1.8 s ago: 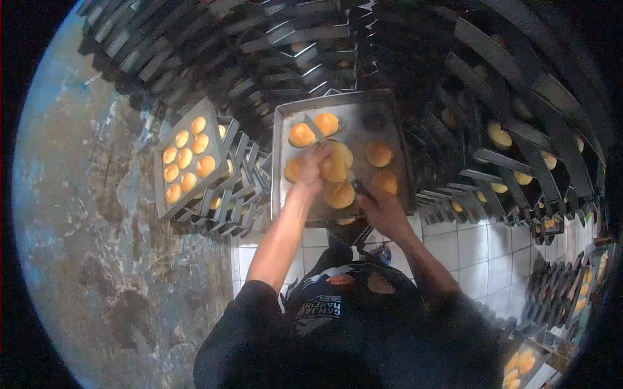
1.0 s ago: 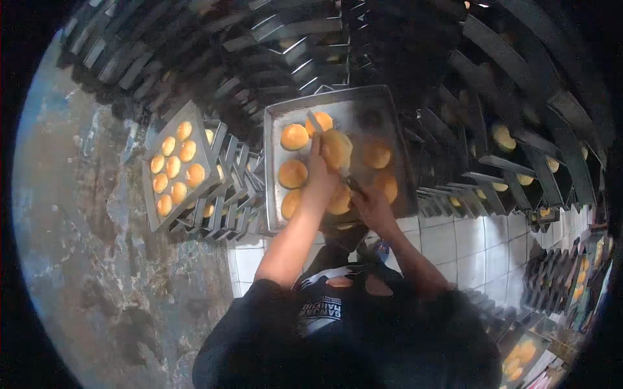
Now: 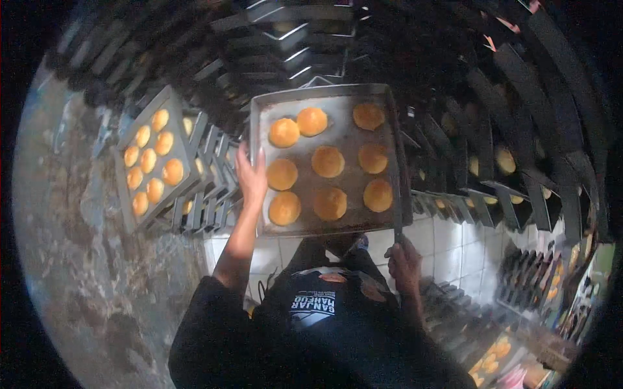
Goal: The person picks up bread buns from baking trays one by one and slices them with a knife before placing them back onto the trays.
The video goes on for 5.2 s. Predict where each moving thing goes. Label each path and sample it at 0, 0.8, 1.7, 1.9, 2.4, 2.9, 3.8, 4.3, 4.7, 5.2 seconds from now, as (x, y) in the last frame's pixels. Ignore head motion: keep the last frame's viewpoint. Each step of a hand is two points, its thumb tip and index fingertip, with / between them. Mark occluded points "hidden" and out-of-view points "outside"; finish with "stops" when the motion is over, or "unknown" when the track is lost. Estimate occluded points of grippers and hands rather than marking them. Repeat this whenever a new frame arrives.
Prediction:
long knife with black handle: (397, 209) (318, 234) (243, 309) (252, 296) (249, 309) (242, 329) (251, 311) (261, 306) (278, 318) (312, 325)
metal baking tray of buns: (326, 161) (275, 266) (260, 339) (257, 339) (248, 334) stops
golden bread bun: hidden hidden hidden hidden hidden (263, 261) (263, 261) (263, 261) (263, 261) (293, 312)
left hand: (263, 150)/(243, 143) (266, 314)/(277, 318) (289, 333)/(293, 331) (280, 331)/(281, 327) (269, 326)/(271, 323) (240, 324)/(241, 318) (226, 311)/(228, 308) (228, 307)/(231, 304) (252, 324)/(250, 314) (302, 318)/(285, 300)
right hand: (398, 247)/(394, 236) (357, 276)/(352, 264) (256, 318)/(251, 311) (266, 309)/(263, 302) (261, 322)/(260, 315) (266, 339)/(269, 335) (278, 338)/(280, 330) (286, 340)/(289, 329) (301, 352)/(301, 341) (331, 358)/(331, 347)

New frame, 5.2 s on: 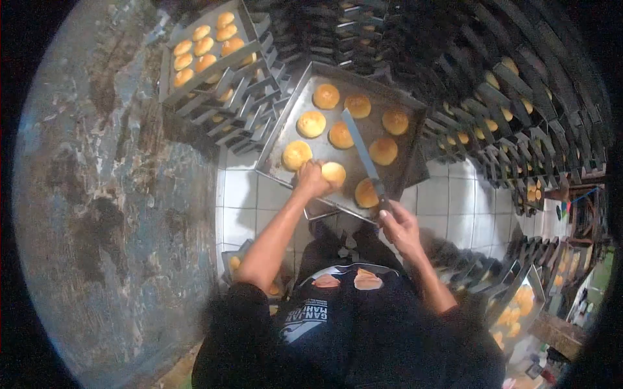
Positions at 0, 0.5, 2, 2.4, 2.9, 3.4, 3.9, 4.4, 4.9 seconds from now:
long knife with black handle: (364, 158) (363, 141) (348, 143) (349, 143) (375, 176) (381, 193) (409, 210) (356, 162) (331, 154)
golden bread bun: (331, 175) (316, 158) (343, 164) (350, 160) (344, 161) (343, 165) (329, 169) (332, 176) (332, 176)
left hand: (339, 186)/(322, 167) (296, 149)/(311, 141) (346, 151)/(345, 142) (353, 147)/(351, 141) (342, 142)/(340, 137) (334, 147)/(333, 147) (311, 149)/(316, 151) (309, 162)/(293, 148) (278, 138)/(290, 133)
right hand: (382, 212)/(380, 203) (393, 186)/(385, 168) (395, 199)/(387, 182) (395, 192)/(388, 172) (402, 200)/(393, 184) (402, 216)/(394, 200) (429, 231)/(421, 229) (376, 202)/(369, 199) (364, 194)/(359, 176)

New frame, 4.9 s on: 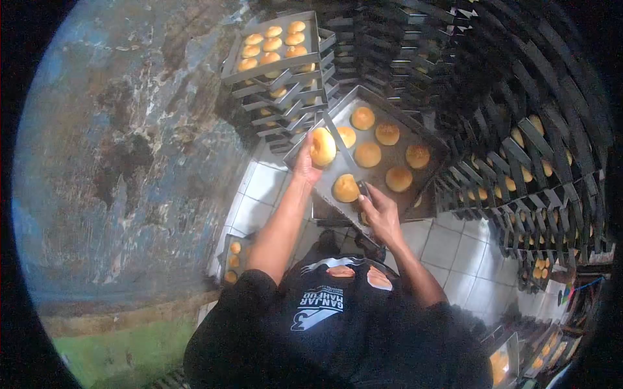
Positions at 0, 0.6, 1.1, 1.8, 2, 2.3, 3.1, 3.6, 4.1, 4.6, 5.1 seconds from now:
long knife with black handle: (346, 156) (362, 172) (353, 173) (342, 181) (334, 170) (325, 172) (418, 212) (398, 178) (391, 179) (397, 177) (397, 208)
golden bread bun: (322, 147) (335, 158) (337, 168) (323, 158) (327, 155) (327, 155) (316, 161) stops
golden bread bun: (366, 215) (366, 215) (366, 215) (366, 215) (366, 215) (366, 215) (375, 214) (362, 169) (368, 160) (382, 177) (374, 183)
left hand: (309, 134)/(320, 134) (325, 144)/(329, 139) (334, 154)/(337, 150) (321, 142)/(325, 142) (321, 137)/(324, 139) (318, 139)/(324, 142) (385, 219)/(388, 198) (352, 152)/(362, 153) (358, 141)/(368, 142) (379, 160)/(382, 154) (376, 168)/(377, 163)
right hand: (363, 197)/(365, 183) (385, 214)/(384, 200) (373, 213)/(372, 199) (357, 210)/(357, 198) (345, 194)/(345, 186) (334, 195)/(336, 188) (415, 250)/(413, 244) (401, 225)/(403, 211) (394, 225)/(399, 210) (405, 221)/(408, 205) (411, 243)/(410, 228)

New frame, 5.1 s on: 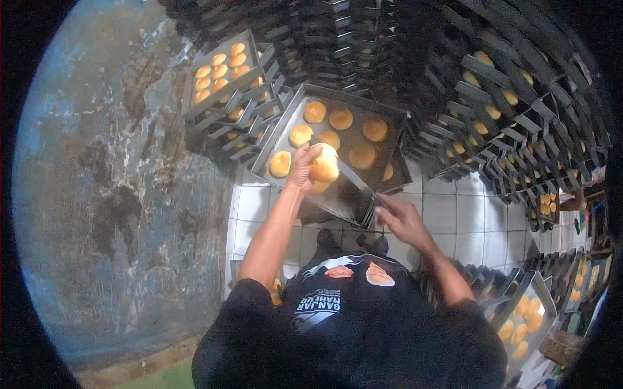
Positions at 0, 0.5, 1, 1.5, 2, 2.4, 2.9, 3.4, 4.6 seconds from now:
long knife with black handle: (352, 178) (356, 180) (347, 186) (410, 216) (392, 168) (334, 143) (333, 141) (342, 163) (345, 177)
golden bread bun: (324, 162) (343, 169) (340, 170) (350, 196) stops
golden bread bun: (362, 156) (362, 156) (362, 156) (362, 156) (363, 162) (309, 143) (319, 152) stops
left hand: (321, 148)/(324, 144) (341, 154)/(342, 151) (333, 152)/(334, 152) (355, 160)/(346, 158) (370, 162)/(359, 147) (293, 131)/(303, 128) (313, 139)/(315, 131) (310, 139)/(311, 133) (315, 141)/(317, 133)
right hand: (377, 208)/(373, 194) (373, 208)/(371, 194) (354, 207)/(353, 195) (417, 258)/(418, 256) (401, 210)/(399, 207) (360, 187)/(360, 173) (356, 181)/(356, 167) (367, 194)/(366, 180) (370, 209)/(367, 196)

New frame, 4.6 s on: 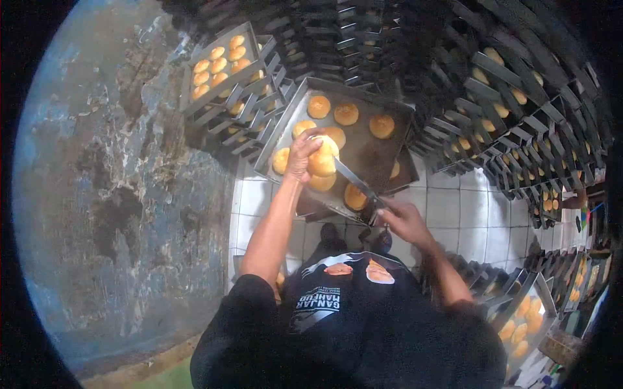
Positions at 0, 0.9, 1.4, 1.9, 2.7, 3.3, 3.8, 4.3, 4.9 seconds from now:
long knife with black handle: (352, 179) (351, 176) (378, 183) (417, 185) (385, 122) (341, 140) (346, 142) (351, 144) (359, 171)
golden bread bun: (322, 156) (341, 151) (339, 152) (370, 167) stops
golden bread bun: (382, 125) (382, 125) (382, 125) (382, 125) (348, 122) (315, 125) (327, 139) (333, 146) (323, 146)
left hand: (322, 141)/(324, 132) (328, 133)/(335, 132) (328, 133)/(332, 133) (365, 128)/(363, 131) (331, 109)/(345, 110) (293, 115)/(309, 111) (311, 126)/(320, 122) (327, 132)/(330, 120) (324, 134)/(327, 114)
right hand: (379, 213)/(376, 199) (367, 207)/(364, 197) (402, 218)/(397, 207) (424, 222)/(424, 216) (393, 164)/(396, 152) (358, 184)/(361, 165) (359, 188)/(362, 169) (371, 184)/(370, 168) (382, 206)/(377, 191)

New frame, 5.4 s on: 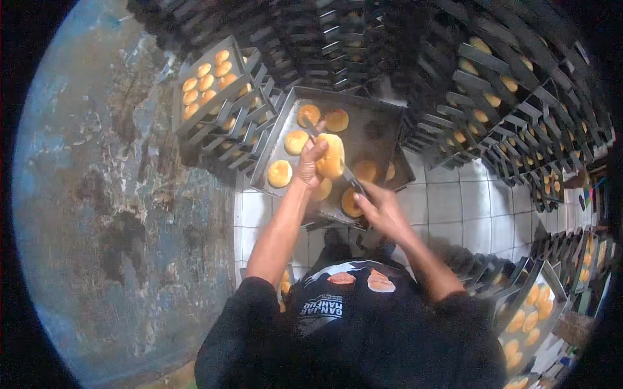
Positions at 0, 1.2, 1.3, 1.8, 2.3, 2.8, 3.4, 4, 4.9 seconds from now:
long knife with black handle: (346, 170) (381, 180) (404, 193) (407, 178) (355, 132) (283, 149) (290, 152) (317, 155) (340, 173)
golden bread bun: (330, 156) (358, 134) (365, 132) (368, 137) stops
golden bread bun: (336, 120) (336, 120) (336, 120) (340, 121) (316, 126) (266, 150) (273, 149) (306, 157) (317, 157)
left hand: (325, 142)/(324, 123) (348, 117)/(352, 116) (354, 118)/(353, 117) (346, 119)/(331, 114) (301, 116)/(309, 114) (248, 145)/(261, 141) (257, 143)/(266, 140) (291, 144)/(299, 140) (305, 143)/(307, 136)
right hand: (358, 197)/(357, 184) (400, 225)/(399, 217) (416, 232)/(415, 230) (417, 220)/(415, 226) (370, 170)/(370, 159) (315, 183)/(315, 167) (320, 187)/(321, 169) (333, 181)/(335, 162) (357, 194)/(356, 176)

